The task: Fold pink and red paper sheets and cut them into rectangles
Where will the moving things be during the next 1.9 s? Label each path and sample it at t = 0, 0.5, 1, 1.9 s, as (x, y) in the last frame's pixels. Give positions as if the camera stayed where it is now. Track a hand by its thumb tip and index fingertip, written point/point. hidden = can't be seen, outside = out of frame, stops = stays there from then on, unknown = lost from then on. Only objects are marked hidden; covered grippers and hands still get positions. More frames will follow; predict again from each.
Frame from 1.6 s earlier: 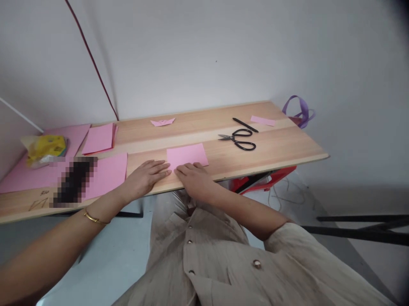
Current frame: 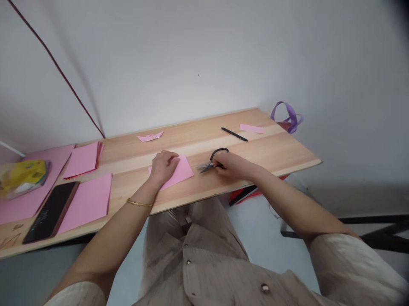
black-handled scissors: (214, 162) (211, 163) (211, 163) (206, 171)
left hand: (178, 159)/(178, 157) (180, 159)/(180, 158) (180, 159)/(180, 158) (187, 165)/(186, 159)
right hand: (219, 168)/(216, 168) (217, 169)/(214, 170) (216, 168)/(214, 169) (209, 178)/(206, 180)

